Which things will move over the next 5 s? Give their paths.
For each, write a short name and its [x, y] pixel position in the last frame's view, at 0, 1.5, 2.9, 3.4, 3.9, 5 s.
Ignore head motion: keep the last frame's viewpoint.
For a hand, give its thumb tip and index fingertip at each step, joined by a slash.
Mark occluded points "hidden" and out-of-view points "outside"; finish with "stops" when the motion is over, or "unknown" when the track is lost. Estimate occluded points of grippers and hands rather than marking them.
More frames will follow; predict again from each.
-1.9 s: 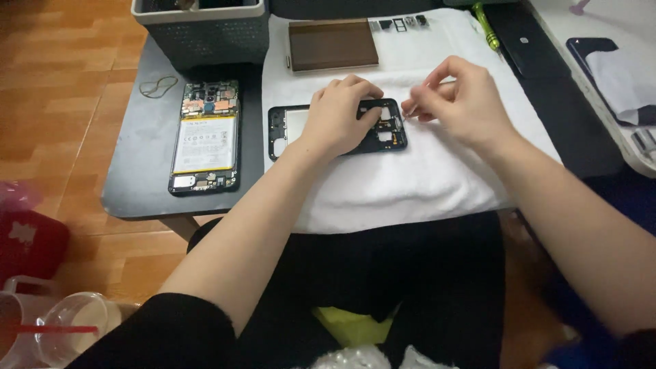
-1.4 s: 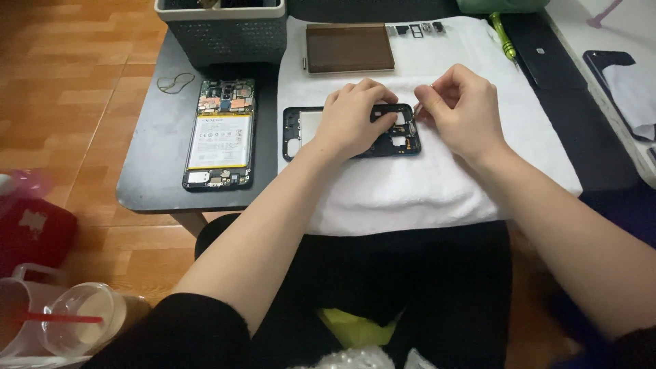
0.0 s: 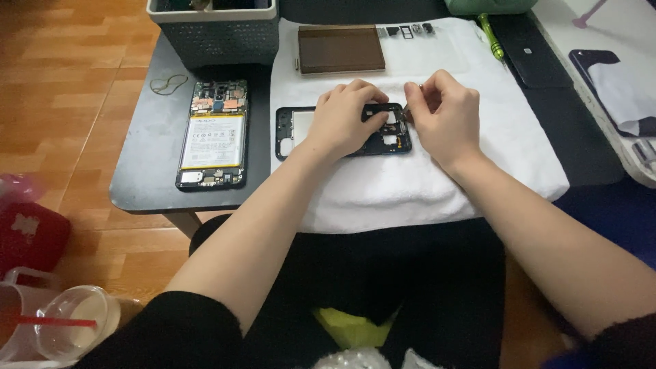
small silver screwdriver: [409, 107] [417, 94] hidden hidden hidden hidden
right hand: [409, 81]/[417, 101] [406, 89]/[420, 106] [390, 94]/[403, 108] [404, 107]/[401, 114] [403, 101]/[398, 103] [398, 104]/[392, 95]

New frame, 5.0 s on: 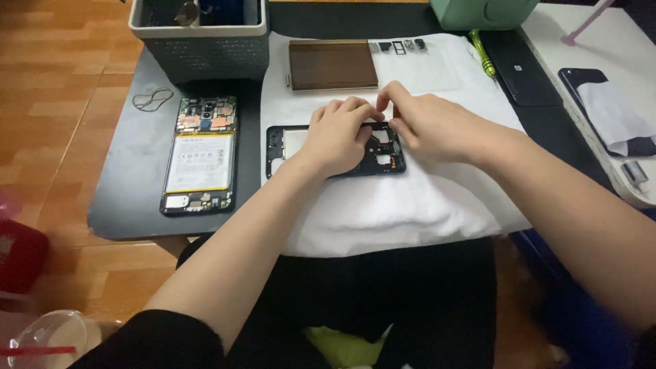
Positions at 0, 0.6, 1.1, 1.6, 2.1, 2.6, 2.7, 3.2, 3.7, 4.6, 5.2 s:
small silver screwdriver: hidden [399, 129] [400, 130] [403, 128] [422, 124] [429, 128] [429, 128] [429, 129] [431, 128] [428, 128] [423, 123]
left hand: [369, 130]/[375, 121] [368, 128]/[378, 119] [369, 129]/[379, 114] [390, 140]/[390, 135] [389, 133]/[387, 132] [382, 147]/[392, 124] [381, 149]/[393, 122] [379, 134]/[388, 119] [330, 74]/[339, 76] [369, 76]/[367, 81] [371, 69]/[359, 64]
right hand: [393, 123]/[387, 112] [393, 116]/[389, 110] [409, 127]/[401, 116] [410, 129]/[404, 114] [424, 120]/[421, 107] [429, 123]/[426, 111] [429, 125]/[426, 112] [430, 126]/[426, 111] [426, 123]/[424, 121] [426, 123]/[430, 109] [417, 123]/[416, 121]

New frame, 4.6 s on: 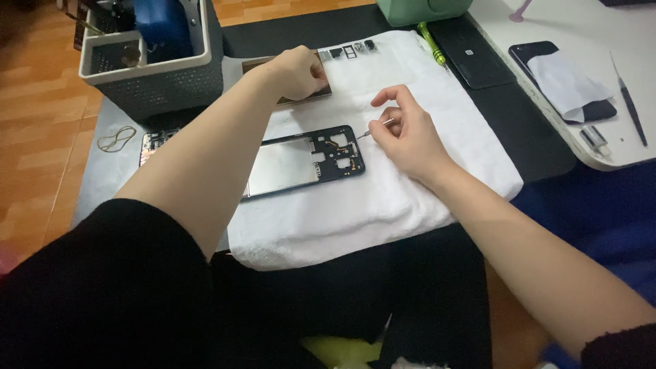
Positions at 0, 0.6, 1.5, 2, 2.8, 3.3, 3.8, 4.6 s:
small silver screwdriver: [377, 127] [374, 123] [360, 137] hidden hidden hidden hidden hidden
left hand: [322, 84]/[322, 89] [320, 78]/[308, 75] [313, 150]/[311, 131] stops
right hand: [374, 124]/[376, 109] [368, 123]/[367, 122] [344, 124]/[363, 137] [341, 122]/[373, 144] [338, 128]/[377, 145] [353, 135]/[364, 140] [344, 138]/[353, 143] [340, 132]/[344, 134]

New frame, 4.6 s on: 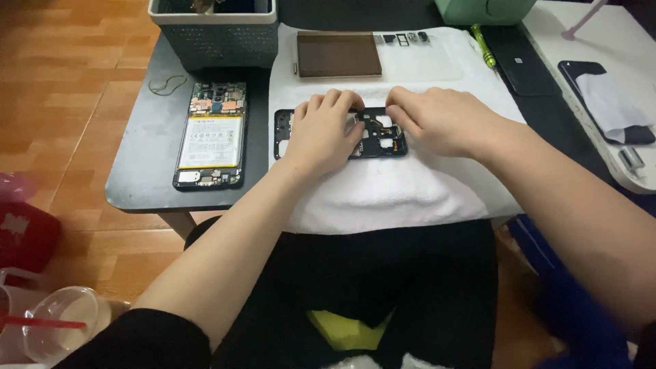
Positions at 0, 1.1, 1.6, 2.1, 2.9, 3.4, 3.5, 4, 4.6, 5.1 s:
small silver screwdriver: hidden hidden [408, 127] [417, 130] [431, 126] [436, 125] [435, 127] [441, 125] [437, 112] [414, 112]
left hand: [359, 128]/[360, 110] [366, 128]/[365, 112] [392, 141]/[393, 134] [397, 142]/[395, 140] [394, 139]/[396, 141] [378, 108]/[388, 112] [354, 78]/[370, 79] [362, 61]/[358, 60] [363, 60]/[368, 61] [372, 130]/[367, 107]
right hand: [396, 111]/[396, 115] [410, 125]/[396, 101] [410, 128]/[394, 109] [419, 129]/[403, 106] [431, 128]/[425, 99] [433, 125]/[427, 105] [434, 125]/[426, 107] [436, 123]/[427, 108] [440, 117]/[419, 111] [401, 140]/[399, 126]

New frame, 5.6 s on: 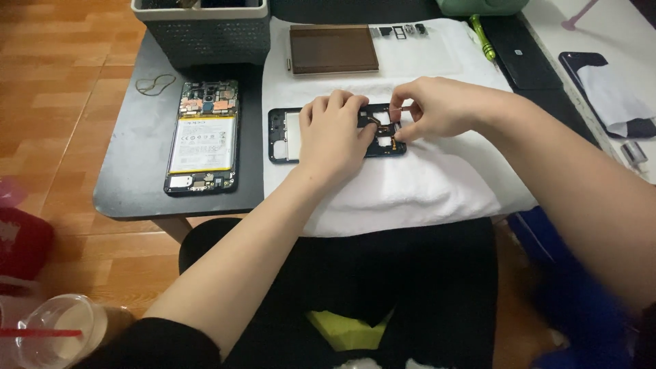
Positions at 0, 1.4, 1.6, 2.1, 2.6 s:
small silver screwdriver: [407, 109] [433, 85] [440, 87] [458, 89] hidden
small metal bracket: [397, 127] hidden [411, 108] [418, 94] [428, 81]
left hand: [368, 129]/[362, 105] [411, 119]/[412, 102] [412, 117]/[412, 113] [416, 97]/[420, 97] [424, 93]/[427, 98]
right hand: [399, 137]/[400, 125] [404, 97]/[406, 109] [406, 100]/[410, 112] [422, 107]/[426, 98] [439, 94]/[437, 88]

